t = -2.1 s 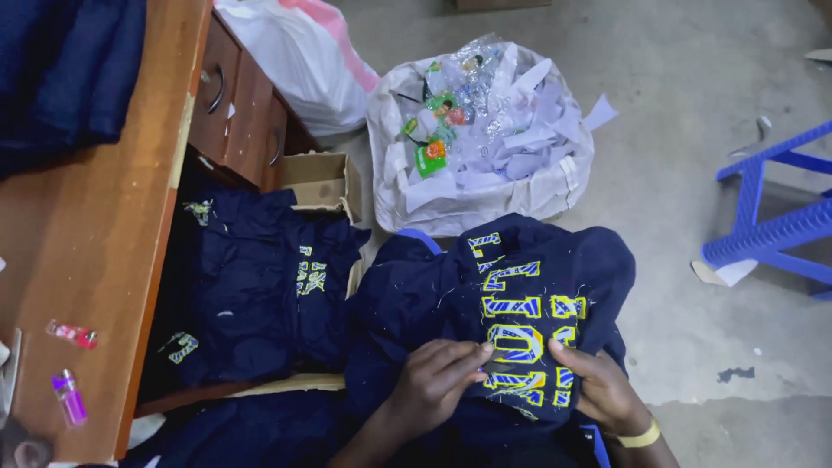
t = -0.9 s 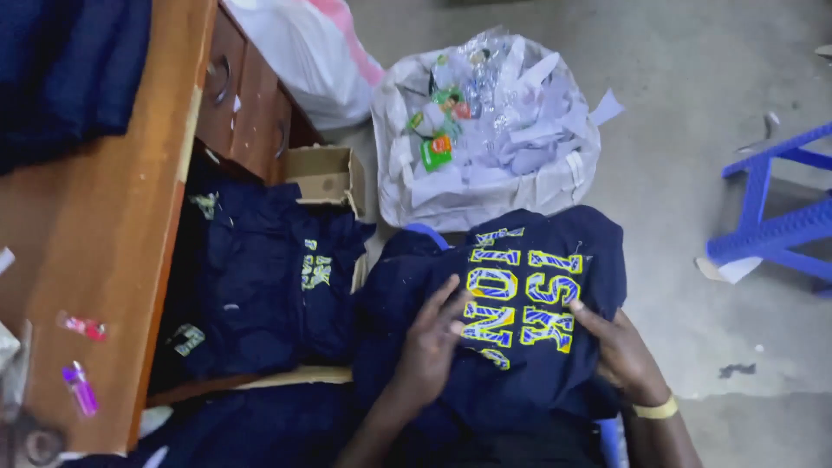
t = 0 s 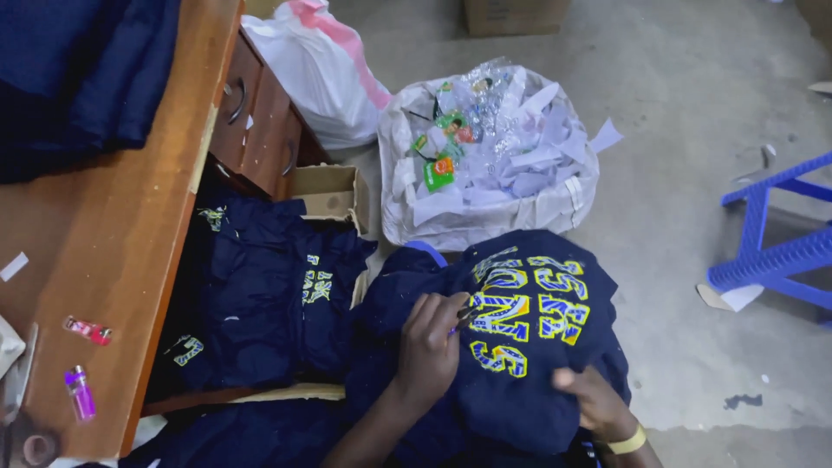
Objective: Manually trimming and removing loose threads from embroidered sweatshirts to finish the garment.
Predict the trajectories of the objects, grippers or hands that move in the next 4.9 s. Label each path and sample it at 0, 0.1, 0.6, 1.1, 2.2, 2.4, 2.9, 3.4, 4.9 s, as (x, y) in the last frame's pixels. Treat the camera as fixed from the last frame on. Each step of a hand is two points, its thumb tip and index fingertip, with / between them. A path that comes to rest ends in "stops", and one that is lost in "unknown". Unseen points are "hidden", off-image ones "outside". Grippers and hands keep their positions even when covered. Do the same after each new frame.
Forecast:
purple thread snips: (461, 322) (462, 321) (483, 375) (502, 376) (499, 388) (501, 384) (496, 381) (494, 379) (489, 377)
left hand: (446, 320)/(465, 294) (449, 317)/(467, 293) (503, 386)/(496, 339) (492, 374)/(500, 355) (498, 397)/(499, 372) (494, 394)/(498, 370) (493, 387)/(495, 362) (490, 386)/(492, 360) (485, 387)/(479, 360)
right hand: (564, 364)/(535, 336) (539, 382)/(531, 357) (552, 362)/(540, 339) (561, 366)/(548, 342) (551, 398)/(551, 354) (552, 399)/(550, 354) (557, 374)/(546, 347) (549, 375)/(543, 337) (569, 349)/(545, 332)

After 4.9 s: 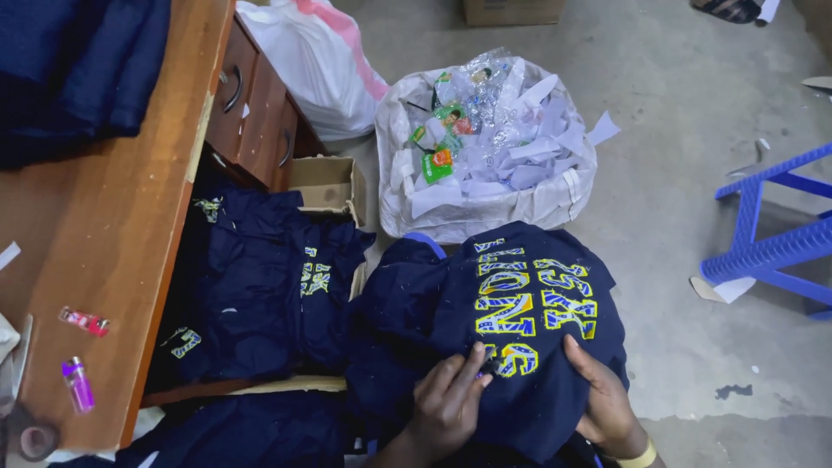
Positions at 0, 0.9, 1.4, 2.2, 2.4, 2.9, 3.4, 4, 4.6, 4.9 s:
purple thread snips: (489, 367) (494, 367) (487, 372) (483, 371) (491, 380) (483, 386) (487, 386) (489, 387) (494, 361) (508, 361)
left hand: (484, 377)/(479, 350) (482, 372)/(486, 350) (480, 379)/(481, 355) (482, 375)/(486, 347) (486, 385)/(493, 360) (476, 386)/(479, 372) (478, 382)/(483, 372) (475, 388)/(488, 374) (505, 370)/(508, 340) (517, 374)/(516, 333)
right hand: (569, 339)/(544, 323) (573, 342)/(541, 325) (584, 343)/(557, 324) (572, 381)/(576, 338) (580, 344)/(549, 332) (575, 347)/(541, 332) (578, 346)/(542, 333) (586, 346)/(556, 328) (518, 381)/(510, 338) (550, 352)/(549, 321)

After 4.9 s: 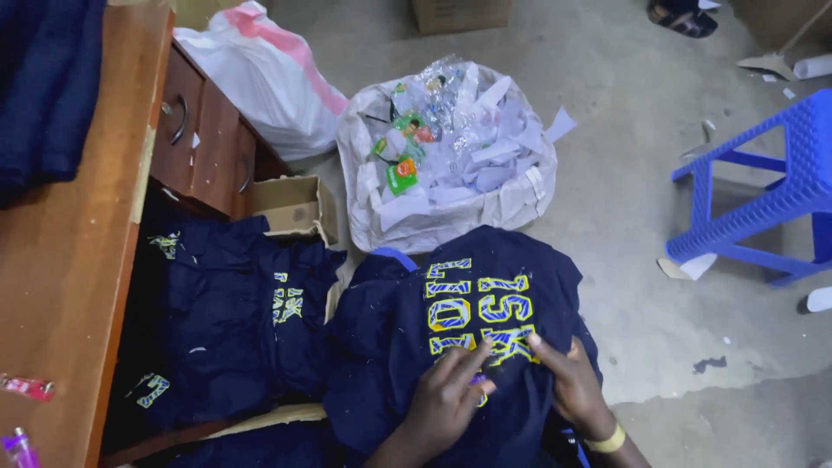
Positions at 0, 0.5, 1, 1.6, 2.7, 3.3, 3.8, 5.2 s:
purple thread snips: (484, 372) (497, 354) (498, 356) (510, 355) (502, 364) (505, 368) stops
left hand: (493, 383)/(489, 342) (497, 359)/(499, 331) (495, 358)/(501, 334) (512, 357)/(518, 330) (505, 375)/(508, 346) (525, 393)/(532, 369) (504, 378)/(508, 351) (508, 381)/(508, 353)
right hand: (525, 358)/(521, 326) (541, 345)/(521, 330) (539, 346)/(517, 330) (540, 354)/(537, 333) (557, 339)/(541, 324) (547, 341)/(535, 332) (553, 339)/(533, 339) (556, 349)/(533, 339)

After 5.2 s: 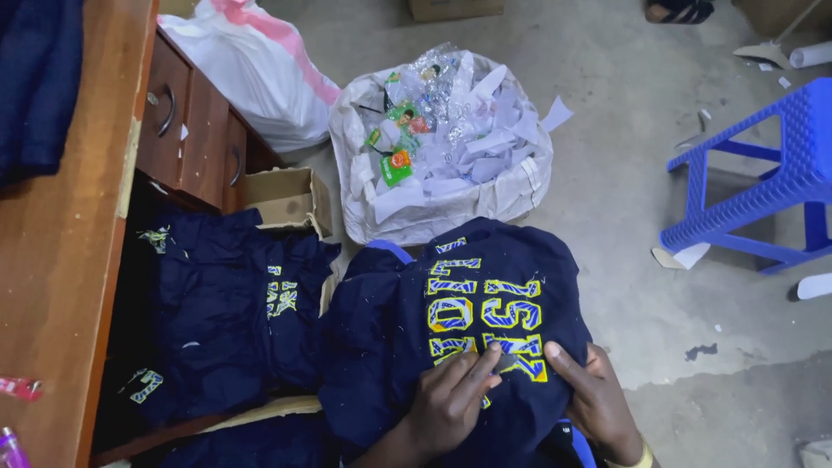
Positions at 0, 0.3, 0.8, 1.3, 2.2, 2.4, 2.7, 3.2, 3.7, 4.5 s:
purple thread snips: (502, 364) (501, 362) (491, 353) (479, 362) (491, 349) (491, 350) (493, 354) (486, 350) (501, 359) (498, 351)
left hand: (498, 375)/(498, 347) (492, 371)/(495, 346) (487, 366)/(487, 337) (480, 368)/(477, 339) (494, 358)/(481, 326) (496, 361)/(481, 328) (495, 368)/(481, 335) (492, 364)/(478, 331) (501, 368)/(491, 334) (501, 364)/(488, 333)
right hand: (546, 342)/(523, 331) (543, 348)/(525, 334) (549, 349)/(531, 324) (562, 353)/(540, 324) (530, 400)/(514, 342) (527, 404)/(517, 340) (524, 404)/(523, 341) (521, 406)/(523, 343) (528, 377)/(527, 332) (532, 379)/(524, 345)

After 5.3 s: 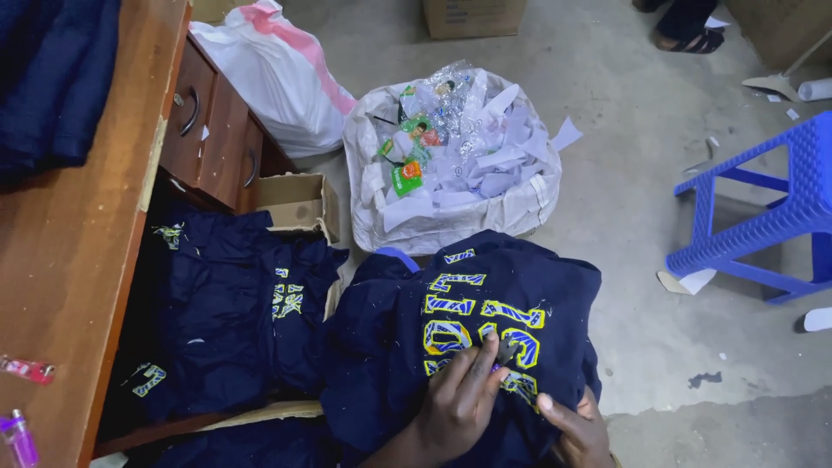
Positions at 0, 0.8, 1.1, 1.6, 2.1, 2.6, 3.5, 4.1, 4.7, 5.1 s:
left hand: (503, 368)/(491, 334) (503, 363)/(506, 339) (503, 357)/(511, 337) (506, 358)/(507, 333) (502, 359)/(509, 338) (499, 364)/(508, 344) (499, 370)/(502, 347) (490, 370)/(495, 349) (492, 369)/(501, 348) (500, 352)/(509, 330)
right hand: (539, 392)/(530, 350) (549, 358)/(545, 328) (553, 360)/(535, 336) (548, 374)/(550, 334) (550, 380)/(547, 334) (552, 387)/(559, 341) (567, 399)/(565, 355) (578, 396)/(560, 358) (573, 394)/(559, 358) (566, 402)/(552, 355)

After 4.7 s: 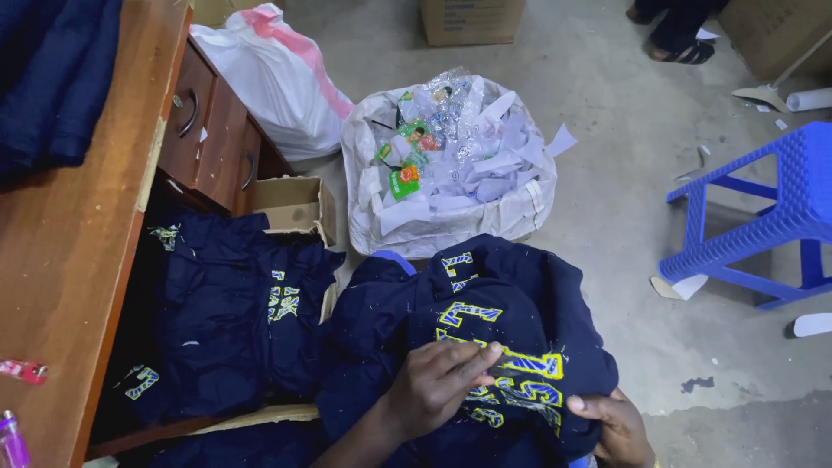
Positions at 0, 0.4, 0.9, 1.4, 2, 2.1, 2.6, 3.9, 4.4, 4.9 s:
navy sweatshirt with large ISK LIONS lettering: (471, 342) (471, 343) (471, 342) (469, 344) (469, 343) (468, 343) (467, 345) (489, 347) (509, 345) (526, 343)
purple thread snips: (502, 361) (513, 353) (509, 356) (507, 357) (490, 354) (491, 355) (497, 358) (523, 372) hidden hidden
navy garment with small embroidered lettering: (272, 308) (272, 308) (272, 308) (272, 308) (272, 308) (272, 308) (272, 308) (272, 308) (341, 261) (341, 265)
left hand: (489, 370)/(498, 349) (497, 353)/(506, 331) (497, 356)/(509, 336) (488, 352)/(506, 337) (486, 357)/(491, 334) (486, 357)/(492, 335) (487, 357)/(496, 339) (525, 379)/(525, 348) (382, 279)/(377, 281) (327, 303)/(335, 302)
right hand: (568, 397)/(554, 362) (562, 405)/(548, 358) (564, 408)/(551, 362) (562, 406)/(553, 363) (575, 406)/(555, 364) (578, 400)/(552, 363) (582, 395)/(546, 364) (576, 368)/(579, 337) unknown

